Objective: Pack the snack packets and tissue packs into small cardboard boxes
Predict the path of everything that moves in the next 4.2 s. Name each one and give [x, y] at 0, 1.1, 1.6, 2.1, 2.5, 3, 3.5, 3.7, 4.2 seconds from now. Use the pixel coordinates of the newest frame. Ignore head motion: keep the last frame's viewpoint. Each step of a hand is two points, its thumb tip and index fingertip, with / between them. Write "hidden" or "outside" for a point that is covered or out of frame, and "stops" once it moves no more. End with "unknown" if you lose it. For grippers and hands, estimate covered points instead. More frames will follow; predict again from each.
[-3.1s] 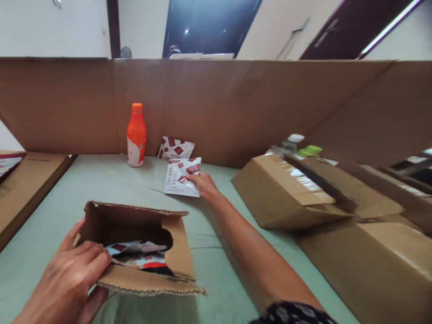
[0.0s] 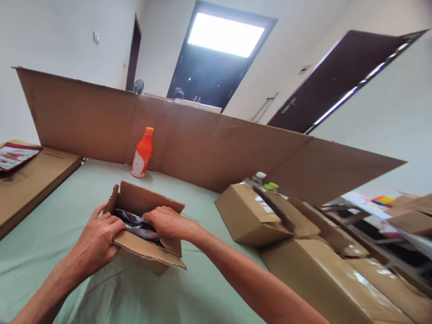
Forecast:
small cardboard box: [147, 229] [145, 229] [163, 230] [315, 291] [312, 272] [301, 288] stops
left hand: [113, 240]/[125, 238] [123, 212]/[125, 205] unknown
right hand: [152, 226]/[146, 227] [165, 260]/[164, 222] [179, 273]/[177, 239] outside/[356, 315] [330, 311]/[385, 308] [212, 309]/[202, 290] [194, 303]/[188, 282] [191, 306]/[185, 284] [181, 316]/[185, 299]

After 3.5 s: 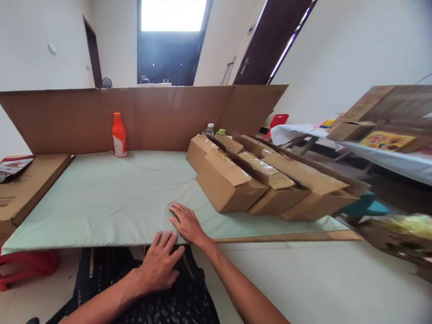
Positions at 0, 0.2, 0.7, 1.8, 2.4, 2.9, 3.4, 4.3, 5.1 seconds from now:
left hand: [177, 274]/[185, 249] [184, 284]/[184, 263] [146, 257]/[145, 247] [143, 253]/[142, 245] [152, 267]/[150, 255] outside/[109, 322] [143, 302]/[114, 304] unknown
right hand: [172, 216]/[167, 209] [169, 219]/[166, 210] [163, 223]/[164, 215] [161, 221]/[163, 213] [162, 219]/[164, 209] [166, 275]/[175, 285] [149, 313]/outside outside [161, 204]/[160, 197]

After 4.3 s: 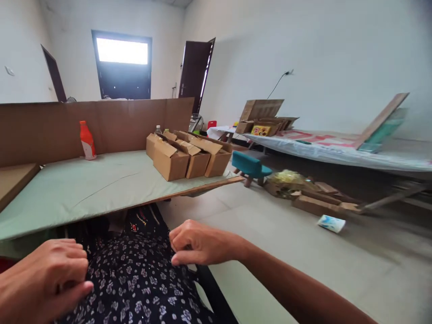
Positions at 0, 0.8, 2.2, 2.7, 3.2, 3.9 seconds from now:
small cardboard box: [169, 161] [169, 161] [169, 161] [169, 157] [155, 166] [158, 192]
right hand: [165, 258]/[189, 258] [129, 187]/[128, 183] [137, 194]/[136, 191] [168, 151]/[169, 144] [159, 159]/[159, 165] [157, 182]/[154, 179]

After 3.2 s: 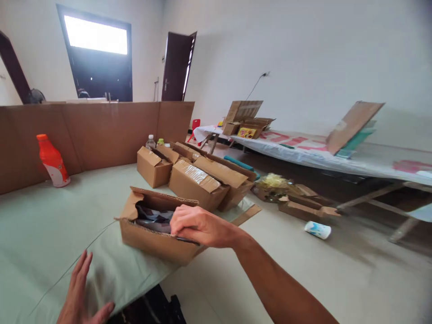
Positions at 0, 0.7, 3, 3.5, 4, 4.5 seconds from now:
small cardboard box: [161, 227] [168, 265] hidden hidden hidden hidden
short taped cardboard box: [153, 167] [153, 167] [153, 167] [152, 168] [126, 198] [113, 239]
left hand: [107, 291]/[91, 253] [132, 289]/[108, 233] unknown
right hand: [174, 231]/[174, 241] [168, 261]/[160, 249] [131, 208]/[129, 211] [152, 163]/[155, 154] [135, 196]/[131, 198] [118, 230]/[114, 229]

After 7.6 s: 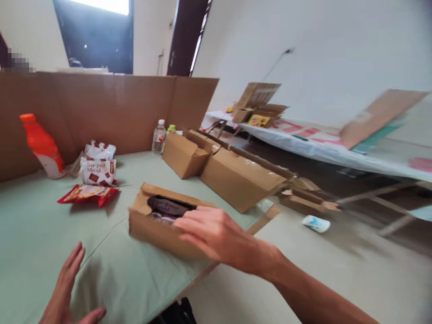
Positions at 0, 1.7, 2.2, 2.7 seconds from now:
cardboard box with shiny tape: [172, 223] hidden [108, 289] hidden
pink snack packet: hidden [140, 177] [87, 193] hidden
white Super Meal snack packet: hidden [106, 288] [106, 288] [93, 232]
right hand: [182, 231]/[176, 230] [144, 169]/[153, 176] [100, 243]/[97, 251] [101, 230]/[113, 239]

